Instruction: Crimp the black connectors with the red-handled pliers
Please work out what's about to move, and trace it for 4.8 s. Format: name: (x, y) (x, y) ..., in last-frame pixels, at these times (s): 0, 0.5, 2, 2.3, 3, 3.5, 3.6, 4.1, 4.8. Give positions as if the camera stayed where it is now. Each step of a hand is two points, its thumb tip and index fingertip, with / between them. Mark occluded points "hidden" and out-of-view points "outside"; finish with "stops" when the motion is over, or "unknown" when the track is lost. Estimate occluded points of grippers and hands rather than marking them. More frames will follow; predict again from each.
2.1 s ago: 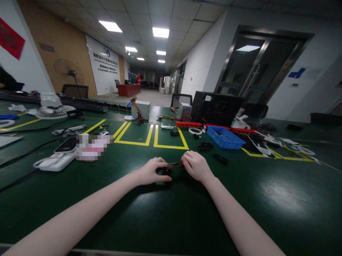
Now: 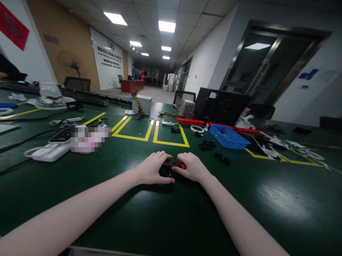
left hand: (173, 181)/(174, 159) (173, 178)/(174, 160) (174, 176)/(172, 161) (174, 174)/(172, 163) (173, 171)/(174, 157) (172, 171)/(173, 159) (172, 171)/(173, 159) (173, 175)/(175, 160) (173, 179)/(177, 157)
right hand: (171, 167)/(180, 166) (172, 167)/(179, 163) (180, 155)/(182, 162) (179, 155)/(181, 163) (180, 154)/(182, 163) (176, 165)/(181, 162) (179, 163)/(181, 160) stops

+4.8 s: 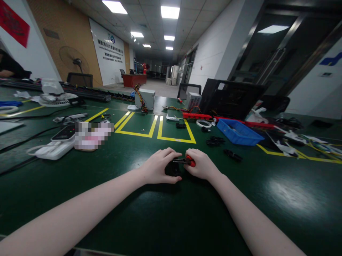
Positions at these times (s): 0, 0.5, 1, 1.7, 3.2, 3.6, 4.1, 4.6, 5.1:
black plastic connector: (172, 169) (171, 166) (171, 166) stops
left hand: (180, 179)/(184, 156) (180, 174)/(182, 155) (179, 174)/(182, 156) (179, 172)/(181, 153) (180, 173)/(177, 160) (180, 172)/(176, 160) (178, 174)/(176, 161) (179, 173)/(176, 160) (178, 174)/(175, 163)

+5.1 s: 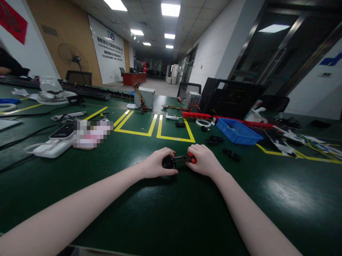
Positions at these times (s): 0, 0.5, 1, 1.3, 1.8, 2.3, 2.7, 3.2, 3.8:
red-handled needle-nose pliers: (191, 159) (193, 157) (189, 156) (192, 154) (195, 155) (198, 158) (201, 167) (202, 166) (198, 168)
left hand: (177, 173)/(174, 162) (169, 170)/(175, 162) (170, 164)/(172, 162) (169, 161)/(171, 161) (171, 160)/(171, 160) (171, 155)/(174, 162) (168, 158)/(174, 163) (168, 157)/(172, 163) (167, 164)/(174, 160)
right hand: (188, 161)/(191, 159) (188, 159)/(191, 157) (181, 161)/(188, 157) (183, 156)/(190, 154) (197, 162)/(197, 149) (201, 166)/(200, 153) (203, 174)/(201, 159) stops

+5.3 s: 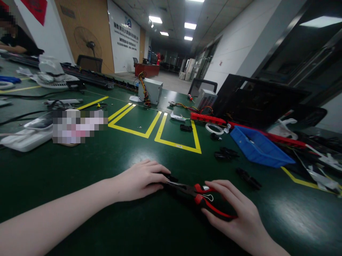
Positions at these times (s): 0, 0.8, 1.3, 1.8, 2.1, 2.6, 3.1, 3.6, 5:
right hand: (207, 204)/(205, 183) (208, 203)/(206, 183) (204, 207)/(201, 182) (204, 206)/(202, 187) (207, 205)/(206, 185) (205, 205)/(205, 185) (204, 206)/(203, 186) (206, 205)/(205, 187) (208, 210)/(212, 202)

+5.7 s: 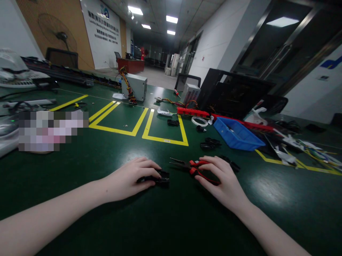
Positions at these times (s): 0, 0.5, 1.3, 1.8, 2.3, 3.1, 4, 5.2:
red-handled needle-nose pliers: (194, 168) (193, 168) (190, 183) (189, 182) (187, 185) (187, 185) (187, 186) (190, 184)
right hand: (199, 175)/(199, 170) (195, 177)/(196, 160) (194, 189)/(194, 170) (194, 188)/(193, 170) (191, 191)/(191, 176) (191, 193)/(190, 175) (191, 193)/(191, 176) (193, 190)/(194, 174)

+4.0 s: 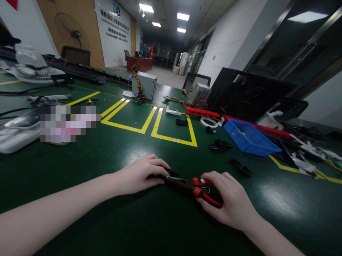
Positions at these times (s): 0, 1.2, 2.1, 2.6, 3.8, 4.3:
red-handled needle-nose pliers: (197, 188) (200, 186) (201, 182) (199, 186) stops
left hand: (161, 181)/(170, 180) (161, 180)/(172, 179) (160, 178)/(167, 178) (163, 179)/(166, 179) (163, 178)/(171, 166) (164, 181)/(169, 176)
right hand: (201, 195)/(201, 178) (203, 193)/(205, 176) (204, 188)/(206, 170) (203, 191)/(204, 172) (200, 190)/(200, 174) (201, 191)/(200, 174)

